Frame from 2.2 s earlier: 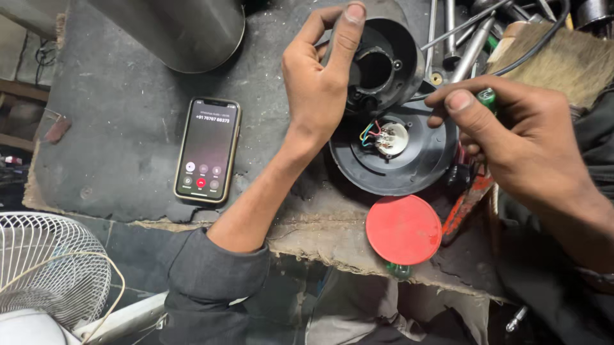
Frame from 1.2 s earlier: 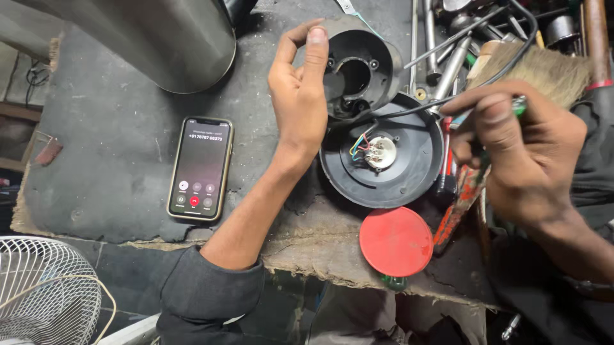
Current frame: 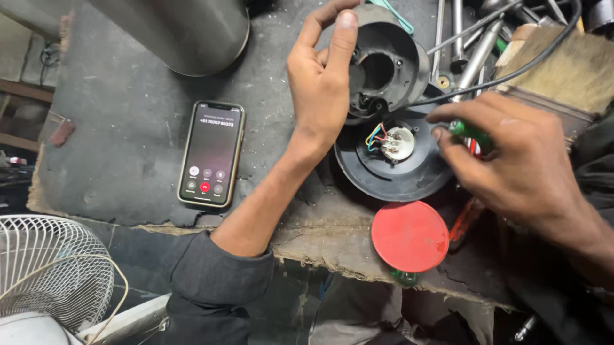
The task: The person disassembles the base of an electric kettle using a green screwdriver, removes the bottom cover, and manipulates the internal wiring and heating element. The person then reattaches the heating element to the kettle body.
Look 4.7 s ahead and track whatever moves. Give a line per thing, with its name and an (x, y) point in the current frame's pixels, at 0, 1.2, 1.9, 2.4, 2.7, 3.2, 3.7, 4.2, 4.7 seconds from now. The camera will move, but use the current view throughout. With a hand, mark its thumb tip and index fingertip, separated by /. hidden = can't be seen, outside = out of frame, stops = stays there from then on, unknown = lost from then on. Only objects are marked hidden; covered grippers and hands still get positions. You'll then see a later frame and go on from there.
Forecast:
green screwdriver: (465, 131) (427, 147) (428, 153) (423, 148) (424, 151) (424, 151) (426, 152) (428, 152) (457, 145)
white round connector with power cord: (397, 143) (398, 143) (401, 142) (400, 137) (398, 140) (400, 141) (403, 140) (404, 140) (422, 119)
dark grey round plastic cover: (380, 67) (381, 65) (383, 66) (375, 60) (376, 60) (379, 62) (380, 60) (374, 62) (383, 80)
left hand: (347, 21)/(354, 14) (346, 19)/(351, 13) (345, 20)/(351, 15) (329, 18)/(336, 12) (328, 16)/(336, 13) (331, 18)/(339, 6) (333, 19)/(339, 2) (332, 23)/(332, 1) (354, 34)/(362, 25)
right hand: (441, 138)/(436, 116) (410, 163)/(413, 125) (409, 165)/(413, 125) (411, 159)/(409, 120) (408, 159)/(406, 121) (409, 161)/(409, 121) (412, 161)/(413, 122) (408, 165)/(415, 122) (418, 145)/(438, 98)

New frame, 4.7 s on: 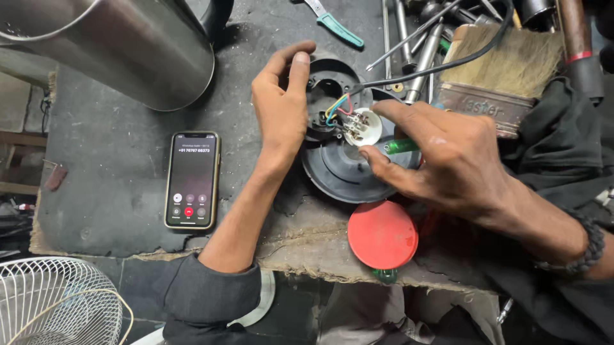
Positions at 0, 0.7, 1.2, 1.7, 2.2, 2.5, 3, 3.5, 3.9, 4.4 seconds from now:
green screwdriver: (401, 146) (414, 141) (437, 130) (476, 139) (481, 146) (469, 150) (458, 139) (445, 140) (443, 145) (445, 152)
white round connector with power cord: (363, 127) (373, 112) (389, 89) (358, 89) (356, 91) (358, 92) (359, 95) stops
dark grey round plastic cover: (328, 96) (323, 74) stops
left hand: (302, 56)/(311, 47) (303, 53)/(308, 38) (358, 112)/(376, 60) (343, 102)/(366, 71) (339, 100)/(364, 70) (339, 99)/(367, 71) (341, 100)/(366, 70) (342, 100)/(369, 74) (346, 105)/(372, 81) (346, 102)/(373, 75)
right hand: (369, 150)/(376, 106) (375, 137)/(395, 87) (387, 124)/(418, 69) (433, 123)/(437, 84) (483, 140)/(478, 104) (471, 143)/(484, 119) (431, 147)/(450, 113) (419, 137)/(438, 113) (420, 144)/(435, 121) (418, 136)/(434, 113)

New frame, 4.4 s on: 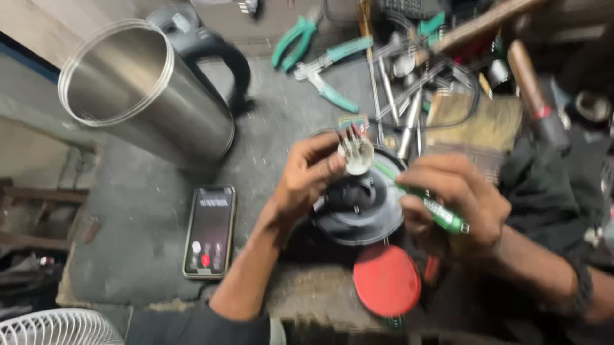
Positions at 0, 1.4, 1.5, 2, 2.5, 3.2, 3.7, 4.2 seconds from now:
right hand: (400, 187)/(411, 168) (394, 194)/(411, 171) (393, 194)/(410, 171) (390, 185)/(402, 169) (388, 184)/(399, 169) (386, 179)/(397, 167) (390, 184)/(401, 172) (391, 190)/(405, 173)

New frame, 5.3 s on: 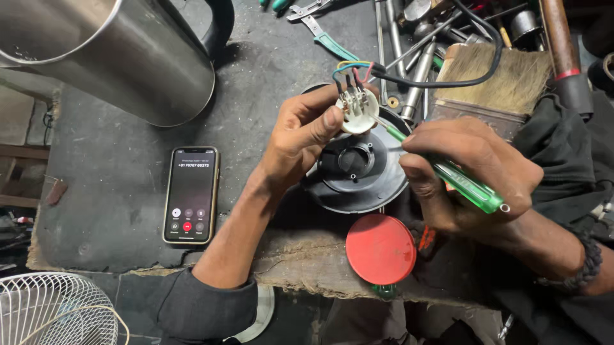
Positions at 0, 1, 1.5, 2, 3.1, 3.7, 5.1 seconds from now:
green screwdriver: (443, 169) (442, 159) (440, 160) (438, 163) (437, 161) (424, 169) (425, 176)
white round connector with power cord: (358, 110) (366, 122) (366, 121) (367, 121) (355, 111) (359, 115) (363, 119)
left hand: (337, 111)/(366, 89) (347, 121)/(374, 107) (351, 122)/(375, 108) (349, 122)/(375, 105) (329, 106)/(368, 93) (335, 109)/(368, 106) (339, 114)/(370, 106)
right hand: (399, 156)/(421, 136) (396, 138)/(408, 130) (392, 140)/(404, 130) (392, 140)/(405, 130) (400, 149)/(415, 120) (403, 152)/(407, 133) (411, 151)/(407, 137)

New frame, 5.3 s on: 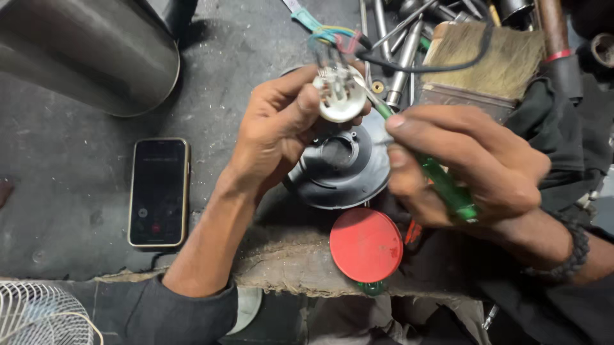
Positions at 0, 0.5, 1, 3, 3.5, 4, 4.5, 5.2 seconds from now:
green screwdriver: (425, 163) (418, 139) (428, 133) (379, 126) (385, 123) (391, 121) (419, 106) (423, 154)
white round connector with power cord: (340, 95) (367, 126) (377, 120) (354, 139) (361, 125) (367, 110) (375, 92) (338, 81)
left hand: (311, 94)/(346, 78) (355, 136)/(356, 43) (212, 226)/(135, 226) unknown
right hand: (402, 135)/(404, 118) (356, 151)/(389, 91) (364, 143)/(399, 88) (351, 162)/(360, 114) (364, 181)/(365, 155) (361, 152)/(372, 96) (372, 123)/(399, 65) (397, 139)/(418, 110)

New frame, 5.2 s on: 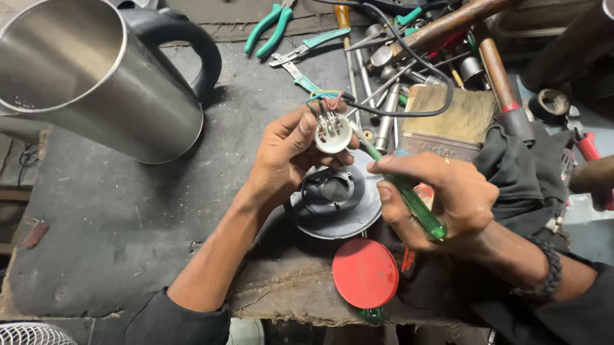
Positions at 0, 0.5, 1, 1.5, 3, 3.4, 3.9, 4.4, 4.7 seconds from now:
green screwdriver: (401, 187) (393, 188) (395, 188) (395, 190) (409, 198) (418, 187) (410, 192) (403, 168) (407, 177)
white round connector with power cord: (333, 133) (335, 139) (336, 137) (340, 140) (321, 155) (325, 166) stops
left hand: (306, 117)/(341, 107) (310, 123)/(342, 113) (307, 119)/(343, 116) (310, 122)/(350, 127) (306, 119)/(335, 158) (330, 125)/(329, 174) (333, 130)/(338, 178) (327, 128)/(336, 177) (327, 124)/(334, 174)
right hand: (381, 176)/(393, 154) (372, 182)/(375, 165) (378, 178)/(384, 162) (378, 178)/(383, 161) (376, 192)/(384, 165) (391, 190)/(395, 169) (384, 187)/(384, 174) (386, 173)/(379, 165) (383, 178)/(382, 166)

